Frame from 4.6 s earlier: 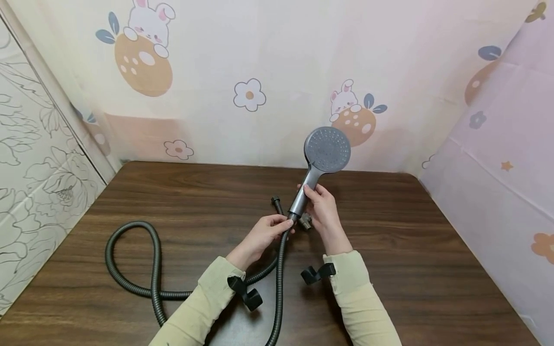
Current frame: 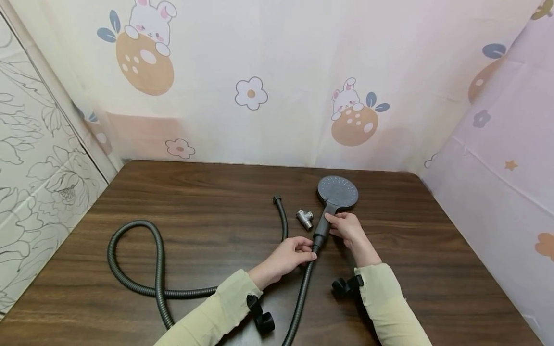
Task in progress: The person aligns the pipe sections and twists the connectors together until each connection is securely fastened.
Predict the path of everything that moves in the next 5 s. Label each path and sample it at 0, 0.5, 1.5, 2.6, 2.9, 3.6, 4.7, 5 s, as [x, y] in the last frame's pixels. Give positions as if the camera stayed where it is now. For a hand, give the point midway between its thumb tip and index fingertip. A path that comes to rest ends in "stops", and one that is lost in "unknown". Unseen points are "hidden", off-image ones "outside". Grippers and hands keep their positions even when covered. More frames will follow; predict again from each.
left hand: [325, 254] [324, 255] [322, 255] [302, 226] [296, 218] [285, 203] stops
right hand: [339, 217] [339, 217] [336, 209] [326, 207] [322, 209] [319, 207] [313, 218] [313, 218]

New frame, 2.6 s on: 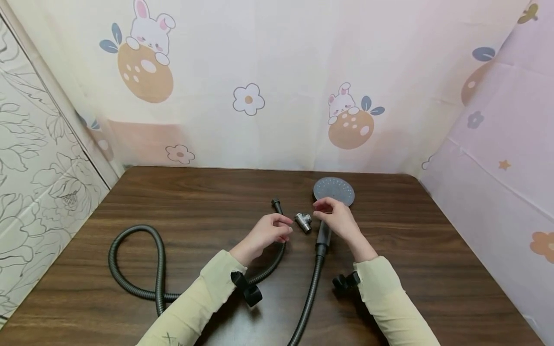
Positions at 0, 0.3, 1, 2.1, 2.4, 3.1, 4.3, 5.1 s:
silver metal T-connector: [303, 222] [303, 222] [303, 222] [301, 219] [301, 218] [300, 208] [305, 203] [306, 198]
left hand: [300, 228] [293, 220] [283, 205] [283, 203] [283, 203] [283, 201] [291, 205] [292, 205]
right hand: [323, 209] [319, 211] [316, 209] [310, 220] [311, 220] [311, 209] [312, 201] [314, 194]

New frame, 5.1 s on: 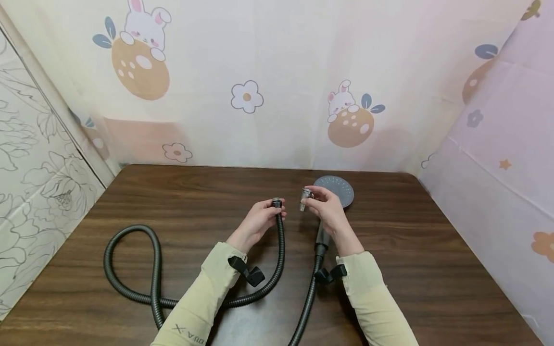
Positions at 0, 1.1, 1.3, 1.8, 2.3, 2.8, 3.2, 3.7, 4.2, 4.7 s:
silver metal T-connector: [306, 198] [302, 193] [302, 194] [301, 193] [298, 192] [295, 193] [291, 194] stops

